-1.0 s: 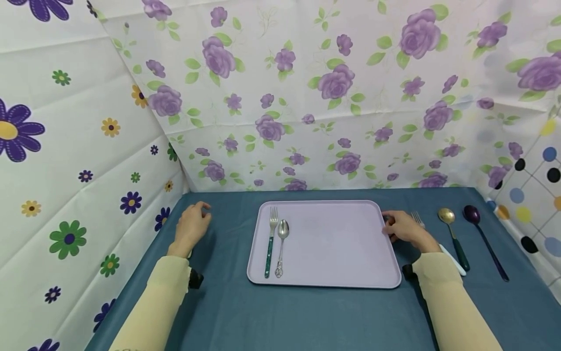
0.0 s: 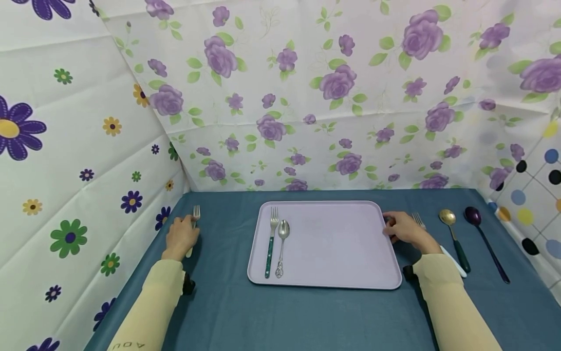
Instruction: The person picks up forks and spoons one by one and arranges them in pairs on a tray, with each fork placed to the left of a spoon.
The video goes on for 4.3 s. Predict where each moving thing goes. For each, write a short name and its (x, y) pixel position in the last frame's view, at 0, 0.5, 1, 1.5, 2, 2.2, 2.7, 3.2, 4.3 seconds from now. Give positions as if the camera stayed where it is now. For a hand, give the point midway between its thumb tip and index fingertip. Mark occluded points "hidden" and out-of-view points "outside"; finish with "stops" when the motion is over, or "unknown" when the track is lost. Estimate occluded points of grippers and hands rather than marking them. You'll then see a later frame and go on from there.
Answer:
fork with cream handle: (193, 231) (193, 231) (193, 231) (193, 231) (193, 231) (193, 232) (199, 227) (206, 225) (228, 221)
left hand: (195, 222) (195, 224) (196, 225) (195, 224) (195, 225) (195, 225) (202, 220) (209, 218) (229, 213)

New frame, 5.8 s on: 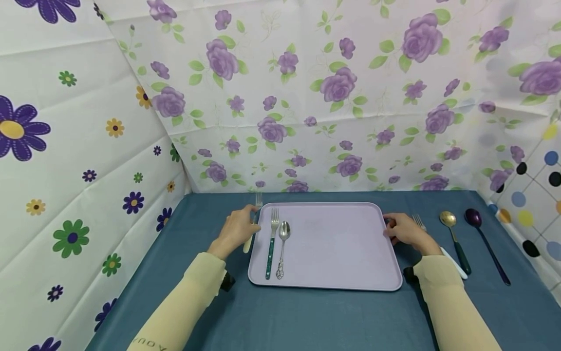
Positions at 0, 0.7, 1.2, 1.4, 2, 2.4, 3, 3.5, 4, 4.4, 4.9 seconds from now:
fork with cream handle: (253, 222) (267, 225) (277, 227) (281, 228) (294, 234) (300, 239) (305, 245) stops
left hand: (255, 216) (269, 218) (279, 221) (283, 222) (295, 228) (299, 233) (304, 243) (305, 245) (304, 239) (304, 239) (304, 227)

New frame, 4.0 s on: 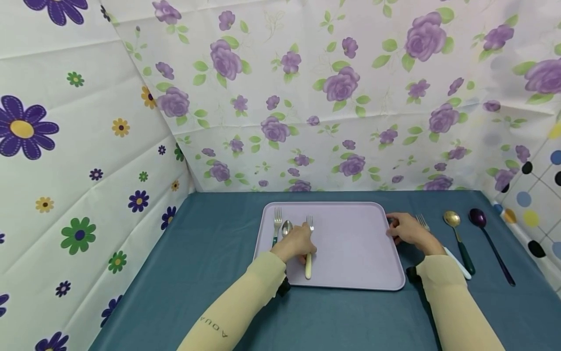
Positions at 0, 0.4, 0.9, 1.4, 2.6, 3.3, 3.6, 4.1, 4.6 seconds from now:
left hand: (307, 238) (306, 238) (307, 226) (294, 217) (261, 217) (261, 222) stops
right hand: (381, 223) (381, 223) (381, 223) (380, 224) (380, 224) (381, 224) (380, 224) (383, 222) (399, 217)

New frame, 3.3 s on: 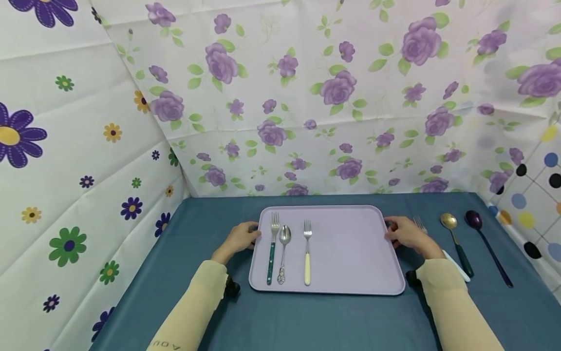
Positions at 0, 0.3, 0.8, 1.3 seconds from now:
right hand: (378, 227) (378, 227) (381, 225) (397, 220)

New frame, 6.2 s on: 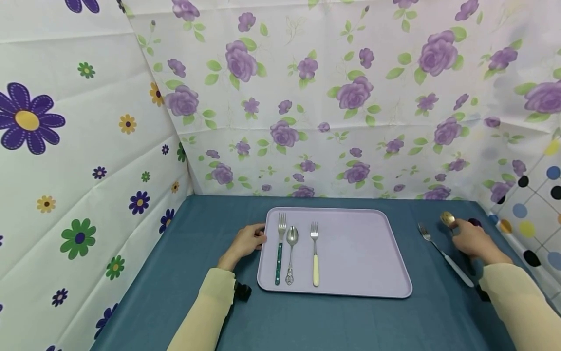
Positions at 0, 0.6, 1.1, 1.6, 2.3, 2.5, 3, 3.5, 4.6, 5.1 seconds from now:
gold spoon with dark green handle: hidden (454, 239) (444, 239) (437, 237) (427, 236) (425, 236) (417, 236) (408, 237) (394, 238) (384, 239)

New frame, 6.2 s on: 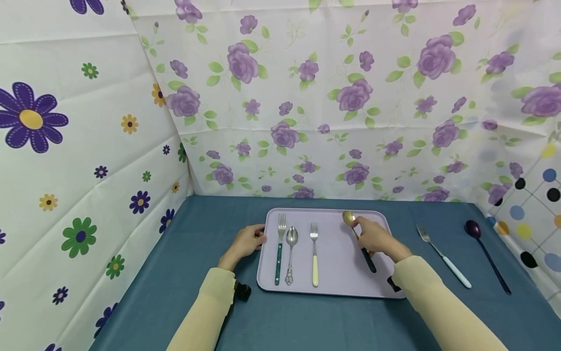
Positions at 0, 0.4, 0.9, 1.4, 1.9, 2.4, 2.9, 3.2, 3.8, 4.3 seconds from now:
gold spoon with dark green handle: (359, 241) (353, 245) (344, 248) (338, 251) (335, 253) (330, 254) stops
right hand: (352, 234) (345, 238) (338, 240) (332, 242) (329, 249) (325, 250) stops

